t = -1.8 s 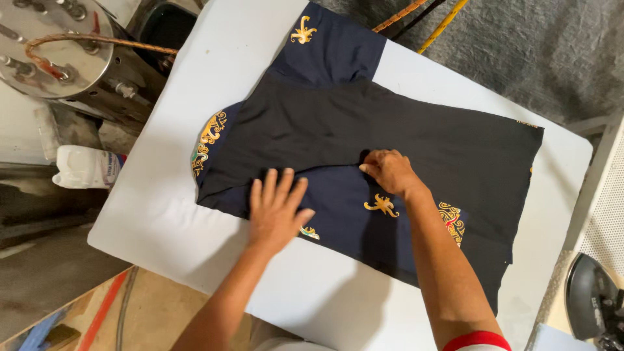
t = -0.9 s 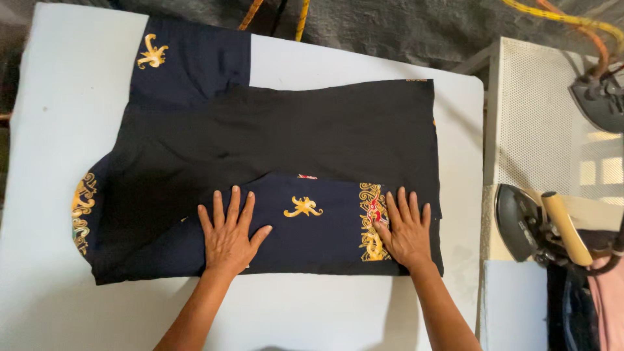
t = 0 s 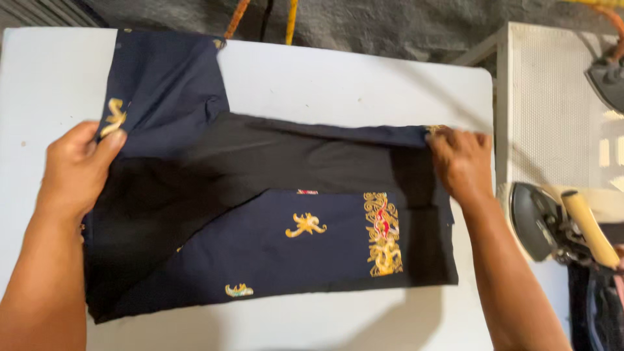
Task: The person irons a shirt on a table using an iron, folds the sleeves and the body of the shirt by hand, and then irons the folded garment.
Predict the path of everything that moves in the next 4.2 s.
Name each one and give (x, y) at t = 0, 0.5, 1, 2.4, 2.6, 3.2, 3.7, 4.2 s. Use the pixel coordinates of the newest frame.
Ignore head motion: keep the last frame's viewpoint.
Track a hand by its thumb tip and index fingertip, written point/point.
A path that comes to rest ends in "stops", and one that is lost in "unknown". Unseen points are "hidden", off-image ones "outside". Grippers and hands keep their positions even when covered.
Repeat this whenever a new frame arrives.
navy shirt with gold patterns: (268, 205) (270, 249) (263, 255) (252, 273) (233, 294) (220, 271) (231, 266) (244, 249)
left hand: (122, 139)/(119, 138) (148, 260)/(137, 243) (142, 261)/(116, 249) (239, 292)/(215, 261) (196, 305)/(183, 283) (117, 237)/(120, 230) (131, 207)/(135, 220) (114, 180)/(121, 184)
right hand: (437, 146)/(430, 138) (430, 255)/(419, 240) (405, 256)/(412, 238) (229, 157)/(243, 150) (193, 172)/(201, 165) (174, 183)/(180, 180) (252, 216)/(254, 195) (285, 188)/(293, 180)

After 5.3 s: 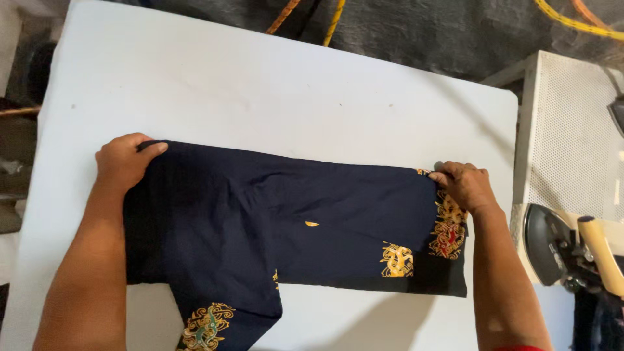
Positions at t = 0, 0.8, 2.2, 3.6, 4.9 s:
navy shirt with gold patterns: (297, 219) (291, 234) (276, 238) (294, 239) (294, 239)
black iron with wooden handle: (564, 249) (564, 249) (371, 229) (429, 245) (531, 240)
left hand: (165, 146)/(153, 146) (367, 226)/(368, 190) (182, 163)/(173, 164) (306, 197)/(300, 181) (311, 307)/(304, 282)
right hand: (432, 176)/(439, 171) (437, 231)/(462, 206) (368, 219)/(390, 214) (432, 243)/(438, 236) (533, 236)/(551, 236)

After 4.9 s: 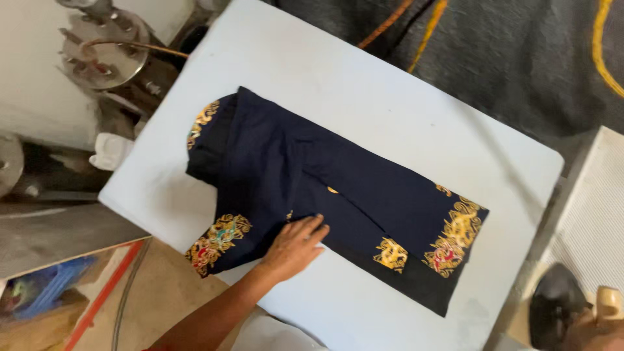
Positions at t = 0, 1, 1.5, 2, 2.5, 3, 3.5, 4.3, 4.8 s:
navy shirt with gold patterns: (331, 195) (309, 174) (336, 176) (345, 180) (345, 180) (347, 177) (325, 176) (350, 189) (357, 188)
black iron with wooden handle: (567, 310) (582, 295) stops
left hand: (320, 249)/(323, 225) (257, 284)/(259, 274) (291, 103)/(284, 109) (300, 107)/(288, 102) (300, 101)/(287, 100) (349, 165)/(354, 134) (366, 200)/(371, 159) (338, 148)/(326, 112) (375, 196)/(376, 163)
right hand: (572, 309)/(595, 320) (265, 287)/(274, 255) (456, 231)/(459, 225) (451, 229)/(454, 234) (342, 206)/(345, 195) (371, 185)/(392, 165) (459, 236)/(493, 246) (470, 251)/(474, 255) (500, 241)/(495, 237)

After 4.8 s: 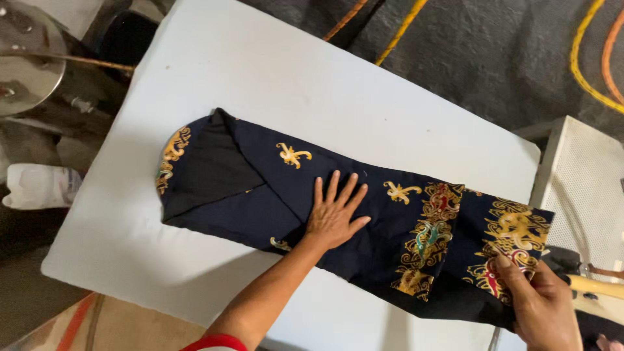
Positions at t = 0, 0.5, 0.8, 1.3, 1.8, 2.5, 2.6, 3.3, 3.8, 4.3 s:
navy shirt with gold patterns: (351, 219) (270, 200) (266, 199) (339, 216) (345, 223) (329, 211) (327, 209) (298, 186) (293, 188) (288, 175)
left hand: (368, 221)/(364, 186) (314, 225)/(319, 207) (295, 214)/(292, 200) (409, 271)/(424, 245) (344, 236)/(346, 210) (229, 120)/(224, 113) (229, 121)/(226, 120) (213, 124)/(212, 108) (214, 128)/(213, 122) (227, 111)/(221, 105)
right hand: (502, 261)/(494, 255) (298, 181)/(307, 177) (293, 181)/(297, 173) (487, 278)/(487, 262) (440, 273)/(465, 260) (465, 244)/(470, 249) (458, 236)/(471, 235) (302, 140)/(306, 136) (287, 149)/(294, 140) (284, 82)/(288, 79)

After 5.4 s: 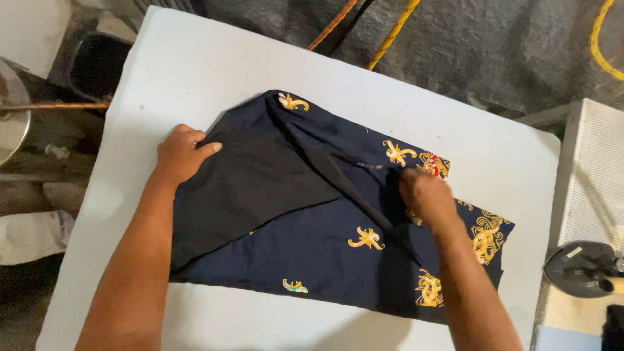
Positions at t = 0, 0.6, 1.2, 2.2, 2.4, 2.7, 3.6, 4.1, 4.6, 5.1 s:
navy shirt with gold patterns: (336, 214) (327, 216) (322, 220) (296, 243) (296, 238) (289, 245) (295, 244) (297, 252) (305, 235) (315, 233)
left hand: (219, 146)/(203, 139) (215, 145)/(204, 139) (208, 149)/(201, 143) (216, 159)/(212, 151) (202, 157)/(201, 152) (191, 155)/(184, 154) (197, 146)/(195, 158) (189, 151)/(182, 151) (199, 152)/(180, 157) (192, 146)/(180, 144)
right hand: (403, 177)/(407, 172) (398, 192)/(415, 175) (400, 172)/(401, 161) (330, 219)/(330, 208) (342, 245)/(341, 237) (327, 254)/(325, 238) (341, 195)/(348, 186) (351, 202)/(360, 195) (441, 207)/(448, 199) (477, 204)/(488, 200)

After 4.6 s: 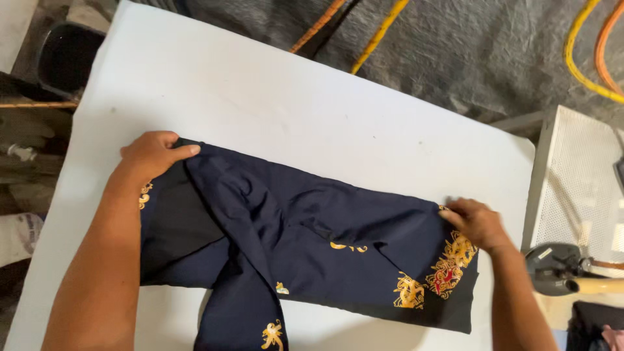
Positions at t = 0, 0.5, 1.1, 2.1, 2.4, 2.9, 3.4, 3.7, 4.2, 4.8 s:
navy shirt with gold patterns: (307, 239) (316, 238) (320, 236) (326, 238) (319, 235) (313, 240) (311, 242) (312, 241) (318, 233) (314, 232)
left hand: (200, 152)/(180, 157) (193, 146)/(181, 143) (194, 146)/(181, 150) (202, 143)/(177, 159) (194, 147)/(180, 149) (190, 142)/(181, 152) (197, 149)/(175, 158) (199, 141)/(178, 155) (198, 137)/(174, 152) (226, 151)/(208, 137)
right hand: (440, 213)/(447, 205) (475, 212)/(486, 208) (469, 270)/(479, 275) (293, 338)/(308, 320) outside/(298, 344) outside outside outside (434, 230)/(452, 221) (422, 258)/(427, 264)

